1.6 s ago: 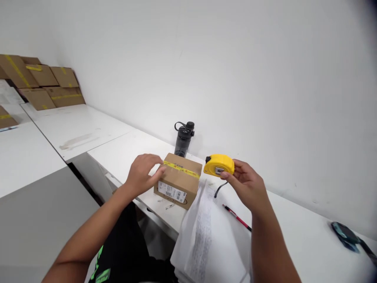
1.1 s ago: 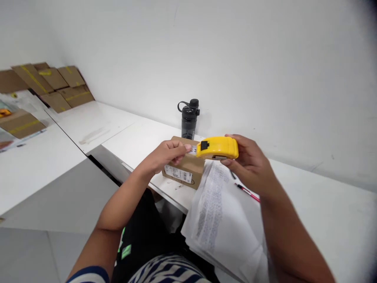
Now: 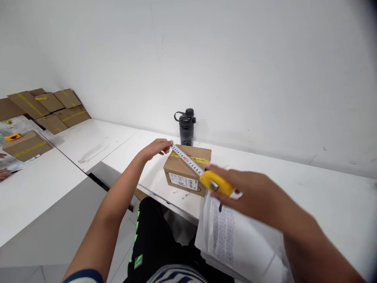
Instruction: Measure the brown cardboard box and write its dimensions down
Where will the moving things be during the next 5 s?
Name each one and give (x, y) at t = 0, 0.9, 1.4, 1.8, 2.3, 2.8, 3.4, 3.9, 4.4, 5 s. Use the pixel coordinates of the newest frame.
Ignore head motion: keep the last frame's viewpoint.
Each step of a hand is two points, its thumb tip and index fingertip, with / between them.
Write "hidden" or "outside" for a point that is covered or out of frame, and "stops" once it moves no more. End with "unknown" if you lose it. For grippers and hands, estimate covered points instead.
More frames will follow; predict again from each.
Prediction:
yellow tape measure: (217, 184) (191, 181) (190, 183) (229, 172) (242, 152) (191, 149) (177, 158) (209, 160) (205, 159) (199, 207)
small brown cardboard box with yellow tape: (187, 169) (187, 169) (187, 169) (187, 169) (188, 166) (176, 173) (172, 172) stops
left hand: (175, 142)/(168, 150) (200, 147)/(194, 148) (200, 141)/(190, 149) (201, 134)/(194, 146) (195, 184)/(195, 150) (159, 180)/(156, 158) (165, 151)/(166, 155) (160, 157)/(155, 165) unknown
right hand: (213, 191)/(205, 167) (182, 198)/(182, 170) (183, 196)/(180, 172) (222, 198)/(227, 153) (242, 153)/(246, 134) (188, 147)/(194, 126) (165, 168)/(172, 146) (200, 163)/(203, 162) (196, 164)/(199, 160) (190, 225)/(183, 195)

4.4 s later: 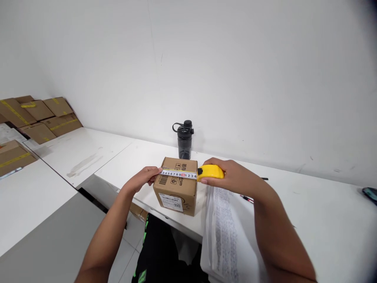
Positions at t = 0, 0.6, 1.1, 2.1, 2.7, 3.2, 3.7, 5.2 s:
yellow tape measure: (211, 173) (209, 228) (205, 254) (248, 218) stops
red and black pen: (249, 199) (249, 199) (249, 199) (256, 187) stops
right hand: (203, 179)/(204, 174) (205, 252)/(192, 215) (222, 282)/(208, 226) (243, 178)/(237, 183) (234, 182)/(237, 193) (234, 182)/(238, 194) (236, 182)/(239, 193) (237, 181)/(241, 193)

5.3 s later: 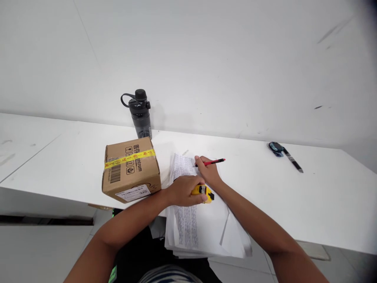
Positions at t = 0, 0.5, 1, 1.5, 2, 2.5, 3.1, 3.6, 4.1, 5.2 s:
yellow tape measure: (203, 193) (207, 208) (203, 221) hidden (63, 279) (115, 193) (167, 143) (164, 146) (162, 146) (159, 158)
red and black pen: (211, 162) (202, 161) (193, 153) (192, 164) stops
left hand: (207, 197)/(203, 188) (208, 204)/(214, 197) (211, 238)/(206, 208) unknown
right hand: (196, 156)/(196, 166) (203, 156)/(204, 149) (201, 158)/(203, 149) unknown

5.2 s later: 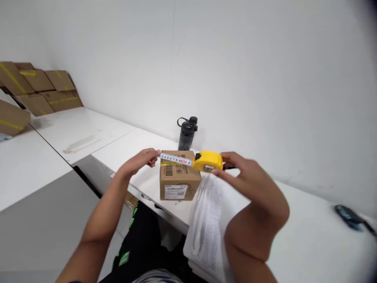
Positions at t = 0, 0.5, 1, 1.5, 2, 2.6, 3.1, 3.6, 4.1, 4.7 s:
yellow tape measure: (207, 162) (171, 182) (170, 178) (169, 180) (169, 180) (169, 180) (169, 180) (168, 181) (170, 181) (172, 182)
left hand: (164, 150)/(158, 159) (185, 142)/(179, 148) (183, 141)/(179, 146) (184, 144)/(179, 150) (184, 146)/(179, 151) stops
right hand: (214, 169)/(214, 159) (164, 187)/(165, 174) (162, 183)/(166, 172) (160, 185)/(165, 172) (159, 187)/(165, 172) (159, 187)/(166, 172) (159, 186)/(166, 171) (157, 186)/(167, 167) (162, 184)/(170, 165) (165, 185)/(172, 167)

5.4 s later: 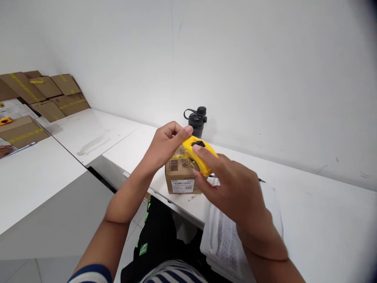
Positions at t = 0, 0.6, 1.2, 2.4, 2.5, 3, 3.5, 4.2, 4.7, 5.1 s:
yellow tape measure: (200, 155) (226, 134) (173, 165) (172, 168) (175, 168) (231, 174) (226, 171) (220, 171) (170, 166) (215, 219)
small brown cardboard box with yellow tape: (181, 171) (174, 166) (187, 190) (188, 192) (189, 191) (188, 181) (188, 180) (189, 180) (187, 187) (184, 171)
left hand: (190, 126)/(186, 137) (171, 181)/(166, 150) (170, 195)/(161, 165) (174, 187)/(163, 164) (174, 187)/(163, 164) (174, 184)/(164, 163) (174, 183)/(164, 162) (174, 185)/(164, 163) (174, 185)/(162, 163) (212, 234)/(213, 207)
right hand: (200, 169)/(192, 148) (227, 128)/(235, 112) (170, 169)/(167, 155) (170, 172)/(166, 158) (174, 173)/(169, 159) (231, 182)/(223, 161) (225, 180)/(220, 155) (217, 178)/(215, 158) (167, 176)/(167, 160) (243, 244)/(214, 200)

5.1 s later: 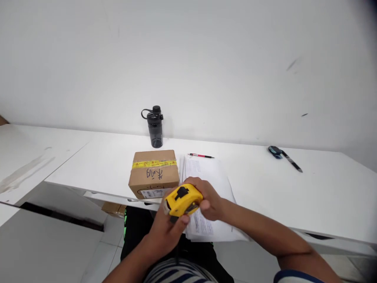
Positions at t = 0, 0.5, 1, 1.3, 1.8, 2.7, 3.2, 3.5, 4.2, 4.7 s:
yellow tape measure: (183, 200) (212, 190) (211, 188) (211, 190) (210, 190) (211, 190) (210, 189) (209, 188) (211, 189) (210, 191)
red and black pen: (201, 156) (200, 149) (203, 163) (201, 152) (214, 159) (214, 160) (213, 159) (214, 157) (214, 157) (211, 166)
left hand: (184, 215)/(180, 192) (214, 196)/(214, 186) (211, 192)/(207, 180) (209, 191)/(211, 184) (208, 187)/(214, 179) (208, 186)/(213, 177) (208, 187)/(212, 174) (208, 188)/(206, 170) (207, 186)/(212, 176) (207, 187)/(212, 177)
right hand: (202, 208)/(180, 185) (208, 153)/(209, 150) (209, 151)/(205, 153) (203, 155)/(204, 156) (200, 158)/(206, 167) (200, 160)/(208, 168) (200, 160)/(208, 168) (201, 159)/(209, 167) (200, 160)/(209, 166) (207, 158)/(205, 155)

